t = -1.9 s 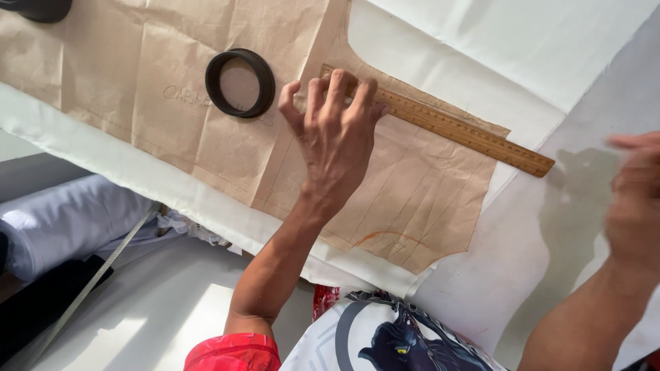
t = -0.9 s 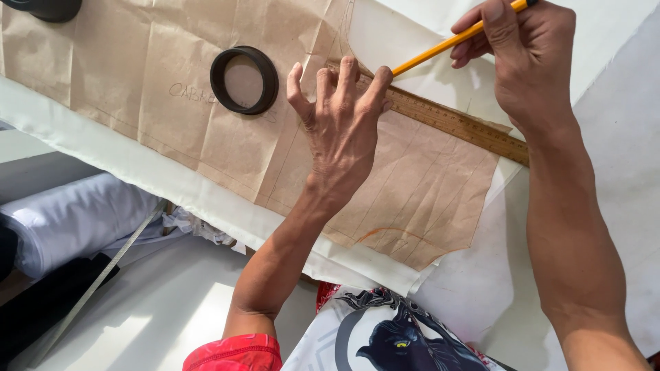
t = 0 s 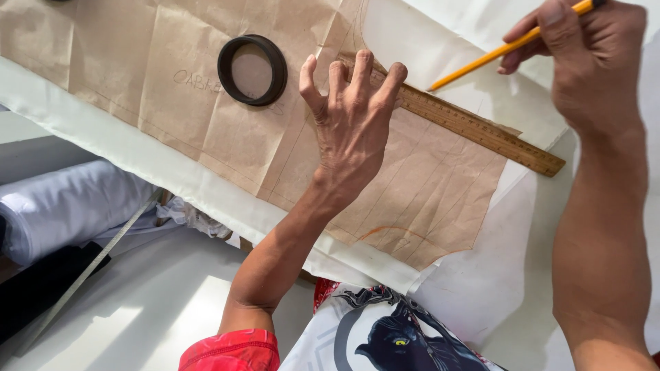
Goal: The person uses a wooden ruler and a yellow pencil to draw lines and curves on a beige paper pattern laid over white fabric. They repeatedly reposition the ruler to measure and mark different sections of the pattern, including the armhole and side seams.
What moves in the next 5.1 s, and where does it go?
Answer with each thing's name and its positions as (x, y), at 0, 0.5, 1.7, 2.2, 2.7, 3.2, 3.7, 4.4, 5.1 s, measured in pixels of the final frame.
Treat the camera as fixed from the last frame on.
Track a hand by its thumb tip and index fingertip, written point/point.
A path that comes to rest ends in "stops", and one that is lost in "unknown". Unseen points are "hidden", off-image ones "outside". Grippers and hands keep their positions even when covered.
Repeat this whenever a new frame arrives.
wooden ruler: (452, 116) (445, 118) (439, 119) (441, 115) (439, 115) (426, 116) (426, 115) (422, 117) (388, 118)
yellow pencil: (531, 35) (539, 23) (487, 26) (486, 28) (484, 22) (481, 24) (480, 29) (489, 27) (480, 31)
left hand: (372, 93)/(395, 73) (391, 98)/(369, 82) (398, 95)/(379, 74) (398, 94)/(380, 75) (398, 94)/(377, 74) (390, 90)/(370, 69) (389, 90)/(371, 69) (389, 94)/(370, 71) (371, 89)/(362, 66)
right hand: outside/(511, 37) outside/(531, 17) (483, 5)/(467, 22) (484, 5)/(465, 26) outside/(466, 18) (483, 5)/(462, 21) (476, 8)/(455, 25) (498, 7)/(471, 25) (490, 18)/(464, 27)

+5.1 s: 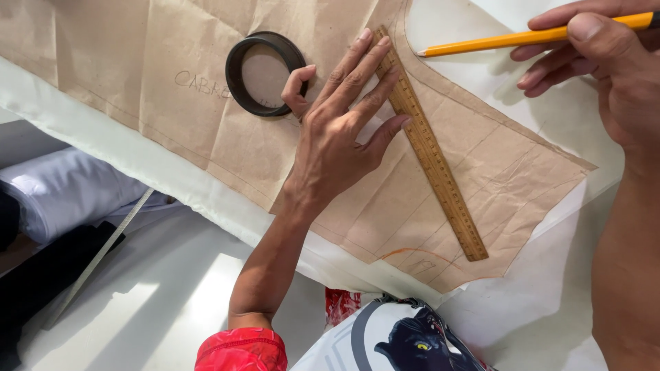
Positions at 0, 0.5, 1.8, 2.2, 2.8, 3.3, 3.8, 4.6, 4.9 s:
wooden ruler: (428, 143) (431, 140) (414, 136) (411, 136) (404, 135) (386, 127) (378, 115) stops
yellow pencil: (555, 35) (549, 37) (547, 31) (548, 38) (553, 36) (556, 51) (541, 50) (538, 65) (538, 62)
left hand: (409, 106)/(400, 79) (410, 103)/(402, 75) (403, 99)/(398, 73) (399, 100)/(399, 70) (393, 100)/(394, 68) (391, 93)/(386, 47) (389, 97)/(378, 38) (372, 95)/(379, 42) (368, 96)/(378, 46)
right hand: (575, 21)/(532, 26) (557, 22)/(517, 27) (565, 15)/(524, 17) (550, 25)/(517, 23) (564, 19)/(530, 25) (576, 40)/(539, 36) (562, 46)/(531, 35) (546, 53)/(518, 50) (546, 50)/(520, 44)

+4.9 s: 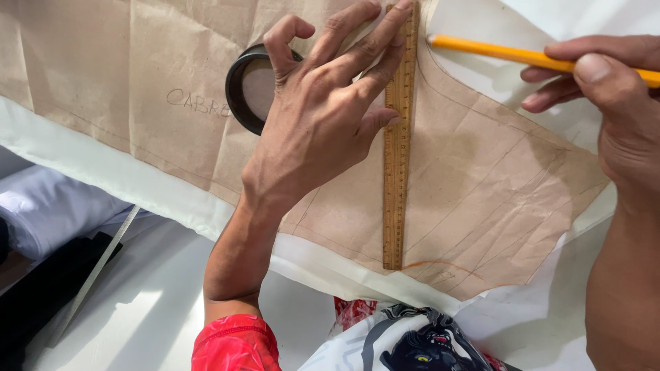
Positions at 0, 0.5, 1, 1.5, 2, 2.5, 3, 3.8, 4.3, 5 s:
wooden ruler: (397, 134) (389, 123) (381, 115) (379, 118) (377, 116) (375, 116) (371, 98) (369, 92) stops
yellow pencil: (572, 67) (596, 63) (563, 72) (573, 69) (559, 89) (570, 76) (563, 75) (568, 62) (558, 64) (550, 86)
left hand: (384, 110)/(397, 57) (386, 108)/(391, 48) (382, 99)/(402, 25) (372, 86)/(405, 16) (369, 90)/(406, 13) (370, 85)/(407, 14) (369, 66)/outside (365, 48)/outside (366, 51)/outside (369, 50)/outside
right hand: (585, 55)/(551, 46) (624, 61)/(586, 44) (589, 76)/(555, 56) (595, 64)/(558, 53) (576, 82)/(546, 71) (592, 76)/(566, 55) (584, 72)/(559, 60) (595, 60)/(563, 51) (586, 59)/(558, 52) (573, 78)/(544, 74)

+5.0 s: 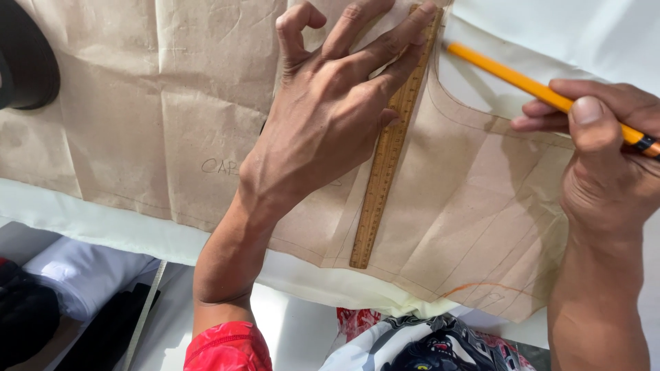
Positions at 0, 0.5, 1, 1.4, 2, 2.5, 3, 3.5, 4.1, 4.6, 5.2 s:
wooden ruler: (392, 136) (395, 131) (395, 129) (397, 123) (397, 123) (396, 122) (397, 119) stops
yellow pencil: (564, 103) (573, 85) (570, 75) (569, 75) (557, 88) (559, 87) (565, 91) (564, 97) (578, 71) (574, 70) (588, 52)
left hand: (384, 100)/(426, 27) (382, 84)/(422, 35) (390, 90)/(421, 32) (388, 87)/(422, 26) (386, 87)/(427, 23) (384, 89)/(427, 23) (373, 81)/(427, 21) (393, 93)/(421, 30) (367, 64)/(418, 26) (369, 57)/(421, 28) (372, 52)/(415, 27)
right hand: (586, 95)/(555, 91) (603, 79)/(572, 72) (598, 68)/(569, 60) (597, 71)/(569, 59) (584, 88)/(560, 79) (589, 85)/(561, 80) (597, 92)/(569, 84) (594, 94)/(564, 85) (610, 67)/(577, 59) (608, 71)/(574, 59) (626, 50)/(593, 42)

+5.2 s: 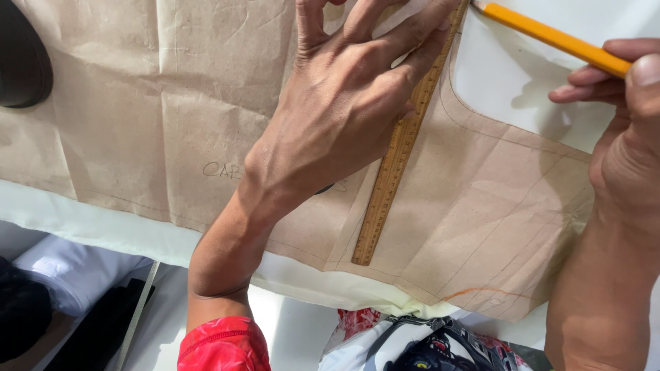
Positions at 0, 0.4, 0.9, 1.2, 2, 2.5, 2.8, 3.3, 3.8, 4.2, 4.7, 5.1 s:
wooden ruler: (406, 123) (406, 124) (401, 141) (403, 128) (407, 120) (407, 120) (404, 124) (388, 176) (389, 183) (549, 261) (627, 336) outside
yellow pencil: (603, 60) (616, 48) outside (570, 110) (549, 88) (553, 91) (566, 99) (628, 338) (417, 201) (528, 294) (625, 341) (633, 283)
left hand: (387, 57)/(435, 33) (385, 69)/(425, 47) (392, 92)/(434, 31) (394, 78)/(446, 7) (389, 77)/outside (389, 61)/(448, 8) (379, 65)/(435, 25) (406, 119)/(424, 55) (308, 256)/(311, 252) (343, 321)/(352, 321) outside outside
right hand: (644, 61)/(607, 50) (659, 67)/(635, 42) outside (588, 129)/(569, 98) (565, 102)/(555, 72) (571, 103)/(555, 74) (579, 111)/(573, 77) outside (371, 194)/(399, 214) (510, 244)/(512, 254) (599, 305)/(605, 328) (636, 241)/(650, 222)

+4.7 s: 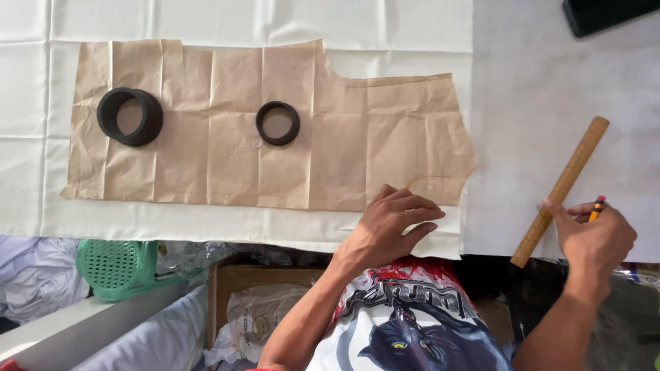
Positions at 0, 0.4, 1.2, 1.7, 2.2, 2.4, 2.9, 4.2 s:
wooden ruler: (560, 192) (574, 170) (574, 170) (574, 170) (574, 170) (574, 170) (574, 170) (582, 147)
yellow pencil: (592, 218) (497, 133) (477, 106) (488, 97) (414, 179) (417, 176) (474, 124) (606, 197)
beige paper pattern: (266, 126) (266, 126) (266, 126) (281, 124) (281, 125) (282, 126) (280, 123) (271, 132)
left hand: (436, 225)/(442, 217) (415, 233)/(420, 225) (391, 213)/(395, 201) (399, 206)/(402, 194) (402, 208)/(406, 194) (403, 210)/(406, 196) (352, 132)/(358, 120) (446, 307)/(452, 294)
right hand: (550, 201)/(573, 218) (464, 102)/(469, 96) (439, 92)/(446, 93) (451, 79)/(457, 81) (394, 173)/(402, 163) (393, 172)/(402, 161) (442, 116)/(449, 102) (596, 183)/(607, 178)

